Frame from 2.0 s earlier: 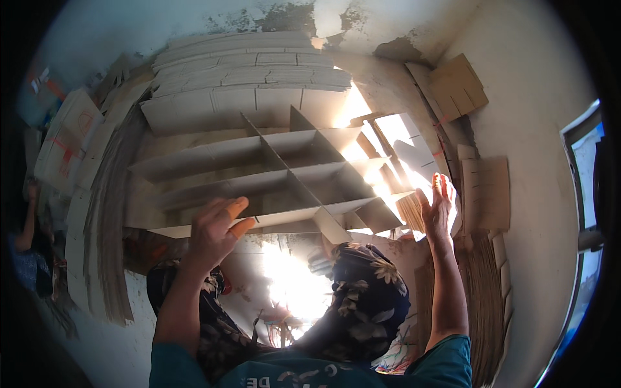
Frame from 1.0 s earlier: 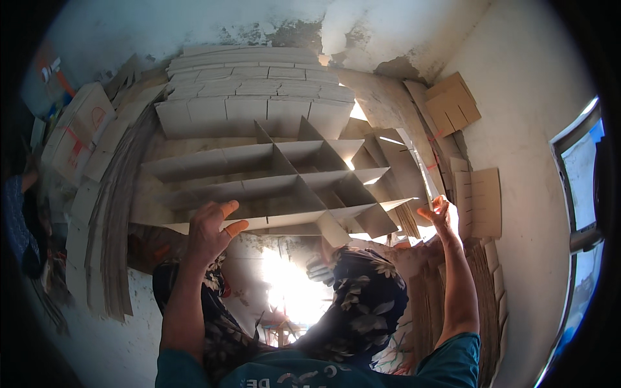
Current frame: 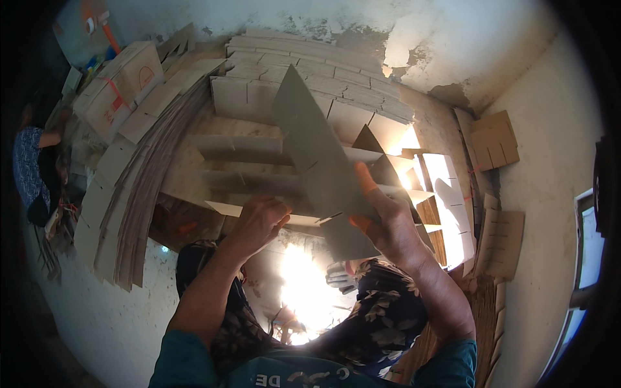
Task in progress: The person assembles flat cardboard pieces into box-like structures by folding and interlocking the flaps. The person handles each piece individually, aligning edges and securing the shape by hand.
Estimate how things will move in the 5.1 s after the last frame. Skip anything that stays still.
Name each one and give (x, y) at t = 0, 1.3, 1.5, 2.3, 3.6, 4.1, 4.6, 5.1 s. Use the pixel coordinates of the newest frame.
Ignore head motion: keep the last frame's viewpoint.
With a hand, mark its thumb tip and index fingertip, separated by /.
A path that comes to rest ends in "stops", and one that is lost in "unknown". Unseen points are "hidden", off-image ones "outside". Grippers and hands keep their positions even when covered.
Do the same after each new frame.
cardboard divider grid: (286, 181) (331, 187) (329, 188) (294, 180) (300, 173) (298, 177) (287, 178) (200, 131)
short slotted cardboard strip: (320, 160) (302, 176) (302, 176) (302, 176) (302, 176) (302, 176) hidden hidden
short slotted cardboard strip: (449, 204) (450, 202) (451, 193) (348, 129) (230, 168) (237, 170) hidden hidden
left hand: (287, 220)/(286, 213) (272, 212)/(268, 191) (268, 210)/(266, 190) (244, 211)/(243, 198) (249, 207)/(249, 199) (251, 204)/(250, 190) (268, 189)/(272, 148) (156, 177)/(151, 159)
right hand: (355, 222)/(360, 166) (435, 248)/(450, 234) (451, 240)/(452, 239) (451, 195)/(409, 151) (289, 194)/(277, 145) (276, 214)/(269, 180) (321, 194)/(338, 157) (402, 195)/(408, 174)

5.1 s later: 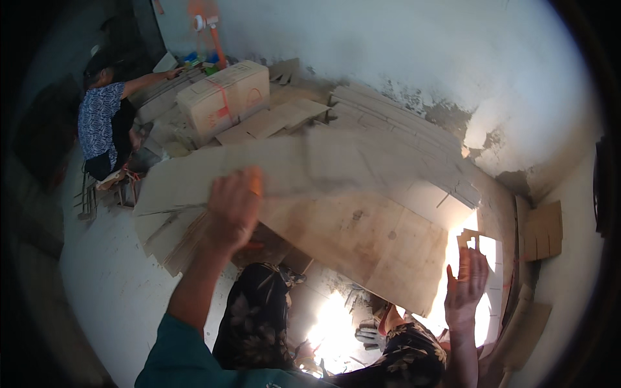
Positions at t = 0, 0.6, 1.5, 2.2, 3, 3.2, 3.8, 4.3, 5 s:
cardboard divider grid: (301, 170) (244, 132) stops
short slotted cardboard strip: (487, 286) (483, 283) (504, 229) (477, 195) (472, 195) (470, 195) (474, 208) (462, 209) (464, 210)
long slotted cardboard strip: hidden (393, 178) (409, 183) (429, 226) (432, 244) (435, 243) (422, 254) (426, 255) (428, 263)
long slotted cardboard strip: hidden hidden hidden (420, 186) (408, 184) (409, 186) (444, 211) (434, 231) (433, 238)
long slotted cardboard strip: hidden hidden hidden hidden hidden hidden (425, 185) (401, 185) (406, 183)
left hand: (252, 196)/(255, 180) (319, 208)/(318, 183) (420, 185)/(424, 182) (435, 245)/(445, 240) (419, 190)/(427, 176) (419, 189)/(426, 184) (444, 233)/(450, 231) (421, 186)/(428, 175) (429, 182)/(433, 181)
right hand: (454, 271)/(464, 254) (471, 314)/(476, 311) (489, 277)/(510, 261) (461, 254)/(485, 230) (449, 257)/(471, 238) (450, 257)/(471, 239) (447, 271)/(463, 246) (446, 275)/(460, 254) (446, 281)/(463, 261)

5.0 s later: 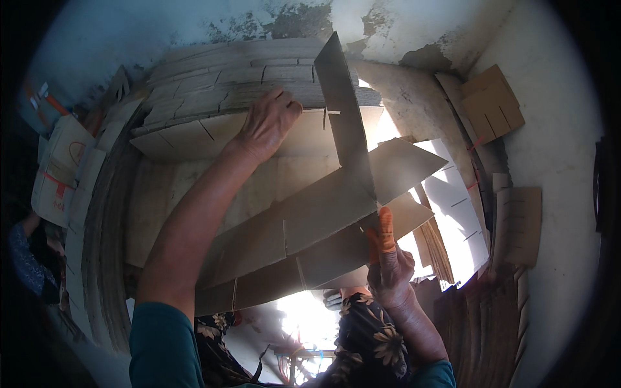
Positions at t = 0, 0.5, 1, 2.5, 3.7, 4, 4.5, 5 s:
short slotted cardboard strip: (349, 136) (354, 148) (371, 171) hidden hidden hidden hidden hidden
long slotted cardboard strip: (306, 264) (306, 265) (330, 290) (290, 274) (268, 274) stops
long slotted cardboard strip: (301, 215) (302, 215) (319, 245) (243, 254) stops
long slotted cardboard strip: (254, 136) (269, 138) (311, 171) (191, 265) stops
short slotted cardboard strip: (454, 209) (454, 209) (454, 209) (370, 201) (327, 209) (320, 207) (315, 212) (313, 217)
left hand: (290, 115)/(294, 111) (303, 119)/(306, 115) (319, 167)/(329, 159) (272, 288)/(269, 270) (286, 274)/(284, 263) stops
right hand: (375, 243)/(382, 217) (373, 242)/(383, 207) (410, 285)/(416, 239) (451, 289)/(464, 248) (399, 276)/(411, 216) (397, 280)/(407, 235) (390, 275)/(391, 231) (391, 273)/(389, 230)

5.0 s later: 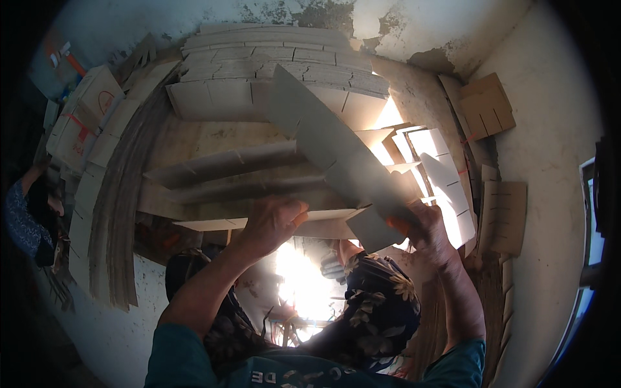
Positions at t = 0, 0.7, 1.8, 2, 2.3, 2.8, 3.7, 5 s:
long slotted cardboard strip: (289, 221) (291, 220) (295, 220) (295, 220) (295, 220) (295, 220) (305, 219) (280, 216)
long slotted cardboard strip: (277, 189) (277, 189) (287, 179) stops
long slotted cardboard strip: (267, 157) (267, 157) (267, 157) (267, 157) (281, 140) (283, 147) (274, 143) (274, 143)
short slotted cardboard strip: (338, 160) (330, 164) (329, 167) (324, 164) (326, 164) (325, 170) (323, 163) (323, 163)
short slotted cardboard strip: (446, 182) (446, 182) (446, 182) (446, 182) (446, 182) (446, 182) (447, 176) (275, 159)
left hand: (304, 218)/(303, 209) (303, 217)/(304, 206) (273, 178)/(275, 170) (282, 169)/(275, 157) (259, 141)/(264, 130) (266, 145)/(270, 132) (270, 218)/(266, 195) (258, 222)/(258, 213)
right hand: (395, 218)/(393, 183) (380, 231)/(378, 185) (370, 242)/(372, 197) (368, 236)/(365, 194) (372, 242)/(371, 201) (358, 242)/(355, 198) (441, 223)/(449, 227) (334, 205)/(333, 147)

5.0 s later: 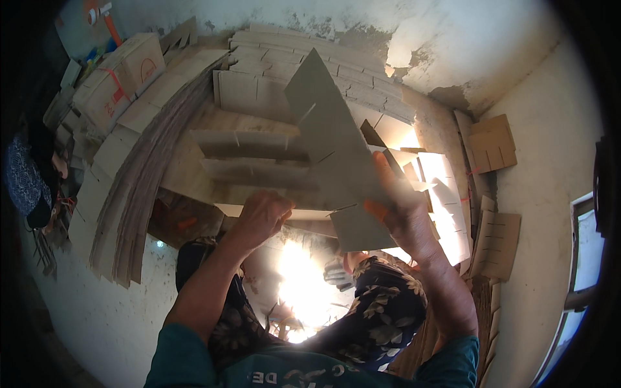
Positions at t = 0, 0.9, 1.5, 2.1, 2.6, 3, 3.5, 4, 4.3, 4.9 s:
short slotted cardboard strip: (388, 160) (388, 160) (388, 160) (388, 160) (388, 160) (388, 160) (388, 160) (388, 160) (388, 160) (363, 182)
long slotted cardboard strip: (306, 213) (312, 213) (329, 214) (304, 212) (287, 210) (279, 211) (286, 208) (293, 204) (295, 204) (280, 185)
long slotted cardboard strip: (296, 177) (296, 177) (296, 177) (296, 177) (296, 177) (296, 177) (296, 177) (296, 177) (296, 177) (299, 162)
long slotted cardboard strip: (286, 147) (286, 147) (286, 147) (286, 147) (286, 147) (286, 147) (286, 147) (286, 147) (286, 147) (305, 143)
short slotted cardboard strip: (355, 169) (355, 169) (355, 169) (355, 169) (355, 169) (355, 169) (355, 169) (355, 169) (355, 169) (327, 175)
short slotted cardboard strip: (340, 155) (308, 169) (308, 168) (308, 168) (308, 168) (308, 168) (308, 168) (308, 168) (308, 168) (288, 170)
short slotted cardboard strip: (446, 202) (446, 202) (445, 199) (453, 142) (257, 149) (246, 152) (248, 159) (245, 153) (257, 159) (233, 143)
left hand: (288, 215)/(290, 206) (296, 211)/(298, 203) (291, 217)/(291, 194) (252, 216)/(251, 186) (258, 209)/(258, 200) (259, 203)/(259, 195) (261, 204)/(262, 196) (262, 200)/(264, 190) (266, 200)/(267, 192) (281, 185)/(281, 136)
right hand: (369, 205)/(380, 155) (327, 230)/(323, 181) (430, 240)/(450, 229) (459, 205)/(479, 171) (324, 203)/(325, 154) (309, 203)/(306, 161) (299, 203)/(290, 167) (293, 216)/(284, 178) (298, 215)/(286, 181) (347, 153)/(365, 127)

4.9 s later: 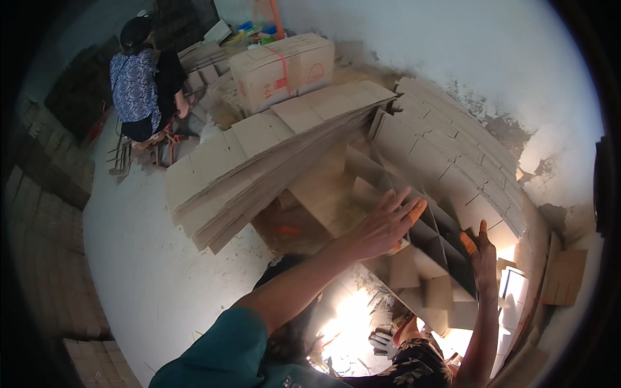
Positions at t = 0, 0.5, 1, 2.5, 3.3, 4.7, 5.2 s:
long slotted cardboard strip: (398, 242) (403, 233) (267, 112) (354, 118) stops
long slotted cardboard strip: (412, 225) (405, 226) (265, 111) hidden hidden hidden hidden
long slotted cardboard strip: (422, 209) (408, 221) (264, 111) hidden hidden hidden hidden
short slotted cardboard strip: (509, 310) (509, 310) (506, 314) (533, 240) (517, 227) stops
long slotted cardboard strip: (441, 179) (441, 179) (441, 179) (450, 217) (441, 257) (442, 275) (443, 274)
long slotted cardboard strip: hidden hidden hidden (484, 202) (484, 202) (469, 203) (481, 210)
left hand: (398, 243)/(423, 202) (394, 226)/(397, 221) (248, 150)/(244, 130) (475, 237)/(483, 237) (467, 280)/(478, 276) (472, 200)/(479, 202) (480, 211)/(485, 213)
right hand: (461, 240)/(484, 221) (441, 266)/(447, 256) (495, 332)/(516, 323) (507, 291)/(533, 274) (494, 284)/(512, 263) (486, 289)/(507, 271) (488, 285)/(511, 264)

